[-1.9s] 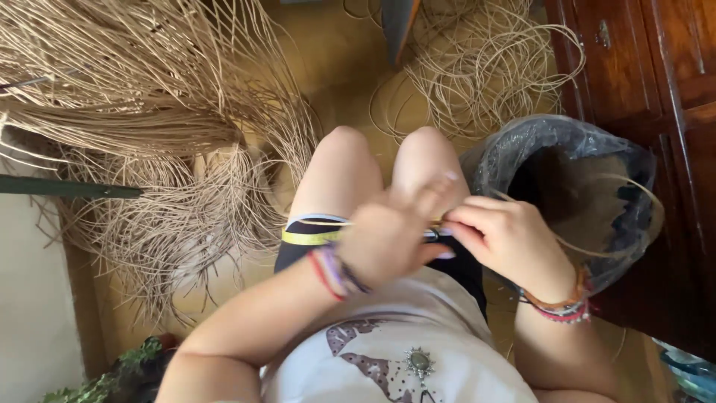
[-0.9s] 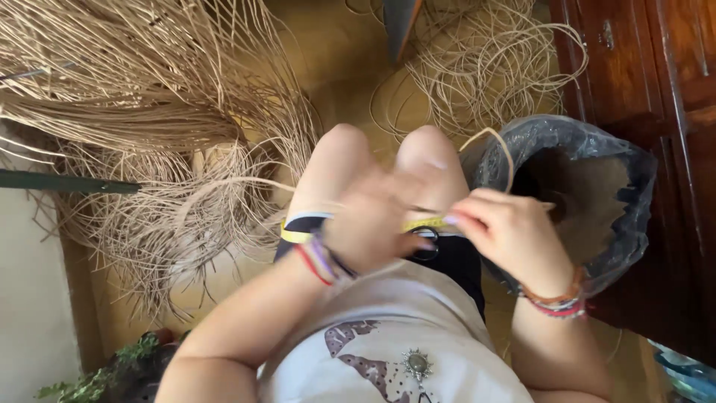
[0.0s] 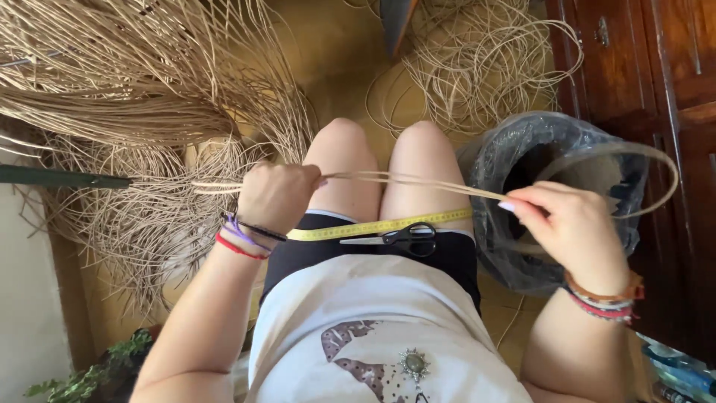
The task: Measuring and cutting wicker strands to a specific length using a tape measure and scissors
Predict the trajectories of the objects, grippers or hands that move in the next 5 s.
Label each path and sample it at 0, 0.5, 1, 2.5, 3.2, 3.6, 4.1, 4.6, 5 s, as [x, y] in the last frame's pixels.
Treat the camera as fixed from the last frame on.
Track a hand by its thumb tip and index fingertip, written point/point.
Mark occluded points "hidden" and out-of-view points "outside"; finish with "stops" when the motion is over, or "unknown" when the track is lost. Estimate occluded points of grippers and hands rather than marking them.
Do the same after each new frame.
black-handled scissors: [397, 238] [397, 238] [397, 238] [397, 238] [409, 233] [424, 219] [421, 223] [405, 224] [400, 250]
small bunch of wicker strands: [408, 180] [408, 185] [401, 196] [417, 211] [370, 186] [388, 209] [386, 231] [362, 173] [374, 184]
left hand: [331, 184]/[313, 174] [327, 187]/[330, 178] [330, 199]/[337, 196] [407, 222]/[403, 217] [359, 199]/[364, 223] [377, 220]/[376, 245] [388, 238]/[390, 258] [359, 187]/[370, 205] [368, 198]/[378, 218]
right hand: [506, 206]/[504, 198] [502, 208]/[501, 202] [484, 216]/[477, 215] [424, 208]/[427, 211] [432, 248]/[418, 224] [435, 263]/[417, 230] [425, 264]/[422, 242] [425, 257]/[416, 210] [411, 223]/[421, 196]

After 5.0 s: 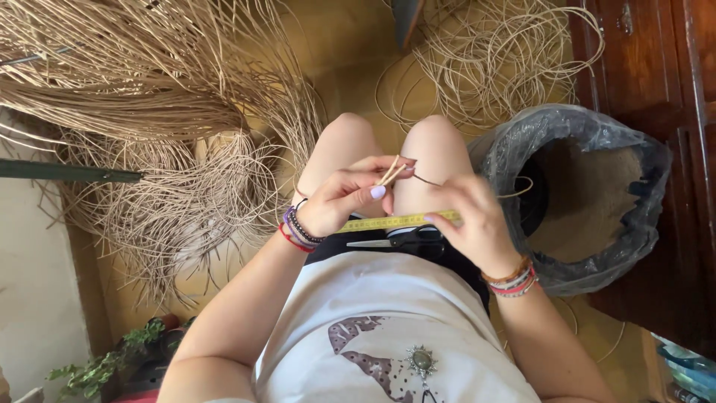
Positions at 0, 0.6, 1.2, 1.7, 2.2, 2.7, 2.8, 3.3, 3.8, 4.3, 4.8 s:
small bunch of wicker strands: [387, 177] [421, 154] [388, 146] [383, 139] [428, 191] [420, 160] [419, 179] [430, 157] [430, 173] [452, 204] [453, 216]
left hand: [382, 191]/[391, 211] [428, 162]/[444, 154] [370, 128]/[395, 136] [291, 115]/[314, 113] [406, 209]/[404, 186] [315, 159]/[314, 155] [349, 184]/[348, 155] [326, 150]/[329, 146] [373, 179]/[381, 170] [433, 195]/[428, 179] [439, 209]/[460, 174]
right hand: [423, 216]/[434, 189] [446, 177]/[431, 179] [442, 179]/[422, 182] [466, 156]/[461, 153] [458, 190]/[461, 189] [537, 183]/[546, 185] [505, 195]/[514, 194] [534, 197]/[542, 196] [521, 192]/[531, 192] [478, 207]/[482, 201] [461, 211]/[467, 206]

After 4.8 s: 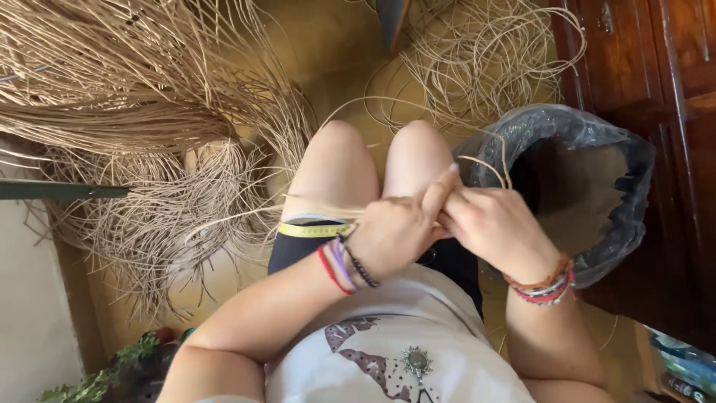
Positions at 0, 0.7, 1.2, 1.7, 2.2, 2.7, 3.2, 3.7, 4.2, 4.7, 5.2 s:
small bunch of wicker strands: [439, 215] [424, 186] [445, 207] [439, 219] [422, 196] [414, 188] [398, 181] [391, 188] [393, 190] [398, 196] [377, 173]
left hand: [425, 209]/[442, 173] [370, 190]/[377, 181] [433, 208]/[432, 200] [430, 213]/[433, 182] [405, 191]/[407, 147] [376, 190]/[376, 162] [349, 200]/[351, 162] [344, 190]/[343, 178] [341, 205]/[339, 193] [356, 214]/[355, 205] [372, 185]/[372, 185]
right hand: [446, 210]/[452, 205] [495, 206]/[499, 203] [466, 217]/[459, 210] [458, 209]/[462, 205] [466, 204]/[466, 203] [466, 204]/[463, 198] [462, 199]/[458, 198] [454, 204]/[453, 200] [462, 201]/[461, 195] [454, 203]/[444, 191] [437, 211]/[433, 202]

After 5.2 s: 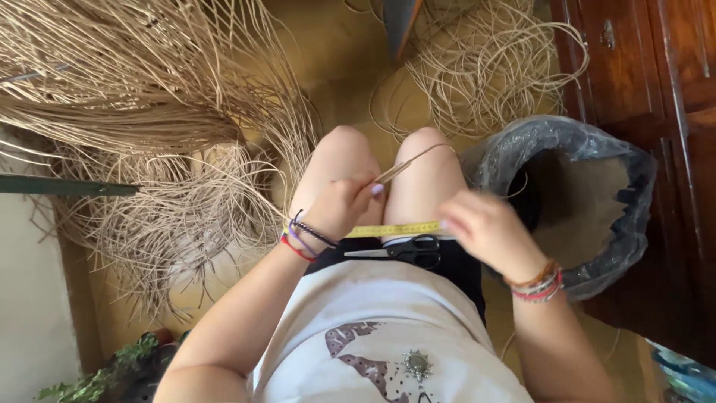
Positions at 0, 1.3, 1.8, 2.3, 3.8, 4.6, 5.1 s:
black-handled scissors: [401, 252] [433, 218] [401, 237] [397, 249] stops
small bunch of wicker strands: [384, 178] [400, 224] [362, 156] [393, 179] [378, 202] [392, 185] [409, 169]
left hand: [379, 190]/[378, 190] [389, 230]/[383, 248] [353, 173]/[357, 192] [384, 191]/[386, 210] [293, 132]/[296, 127] [361, 197]/[359, 157] [328, 164]/[321, 155]
right hand: [443, 218]/[438, 209] [442, 252]/[428, 239] [419, 257]/[408, 227] [412, 197]/[407, 191] [486, 206]/[478, 210] [481, 215]/[486, 216] [523, 221]/[524, 226]

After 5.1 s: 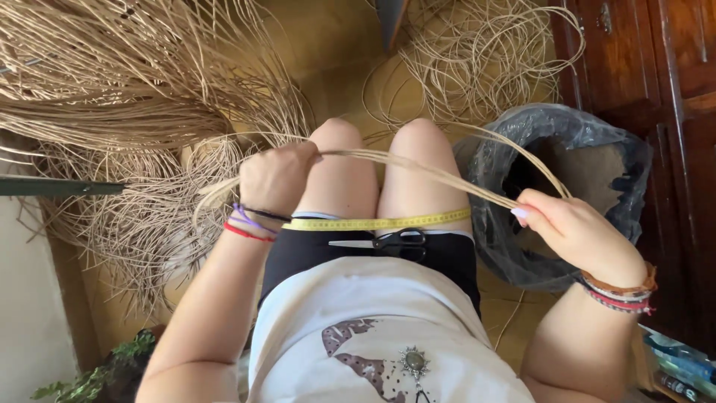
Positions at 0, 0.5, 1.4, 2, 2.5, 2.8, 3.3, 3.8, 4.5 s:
small bunch of wicker strands: [403, 163] [411, 163] [423, 194] [423, 200] [424, 157] [455, 197] [426, 186] [428, 184] [422, 178]
left hand: [320, 161]/[313, 152] [328, 160]/[320, 157] [412, 209]/[408, 166] [414, 183]/[410, 170] [325, 167]/[311, 166] [440, 214]/[433, 202] [380, 197]/[379, 162] [354, 193]/[349, 192] [331, 191]/[325, 188]
right hand: [520, 213]/[521, 219] [530, 209]/[529, 216] [456, 193]/[463, 192] [455, 192]/[474, 196] [559, 147]/[561, 169] [475, 171]/[485, 194] [511, 166]/[521, 197] [540, 163]/[550, 199] [529, 159]/[535, 188]

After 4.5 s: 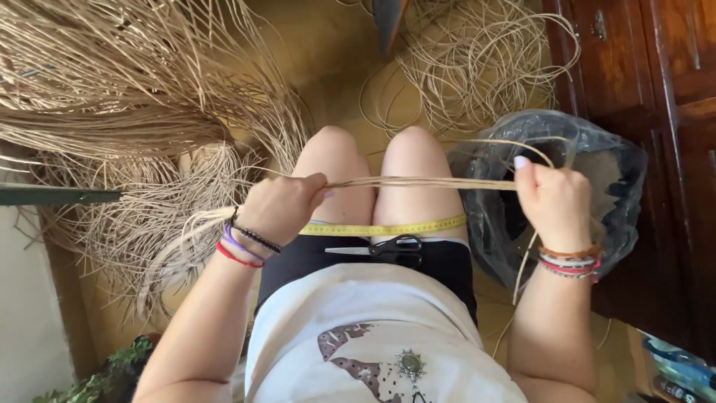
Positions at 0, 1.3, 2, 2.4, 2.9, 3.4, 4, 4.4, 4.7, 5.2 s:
black-handled scissors: [383, 251] [383, 251] [383, 251] [383, 251] [383, 251] [398, 238] [417, 218] [416, 220] [379, 243] [383, 250]
small bunch of wicker strands: [416, 181] [398, 193] [382, 184] [381, 188] [386, 184] [359, 163] [387, 219] [373, 175] [348, 159] [373, 174]
left hand: [325, 194]/[320, 191] [336, 198]/[335, 187] [344, 200]/[346, 193] [322, 201]/[328, 198] [382, 195]/[377, 201] [352, 177]/[358, 195] [377, 225]/[367, 239] [362, 188]/[363, 211] [335, 172]/[335, 195] [372, 192]/[367, 217]
right hand: [522, 162]/[528, 191] [475, 170]/[482, 194] [465, 163]/[456, 138] [445, 197]/[440, 194] [423, 202]/[417, 177] [421, 253]/[407, 228] [424, 250]/[412, 236] [415, 253]/[412, 224] [408, 244]/[400, 234] [401, 202]/[413, 163]

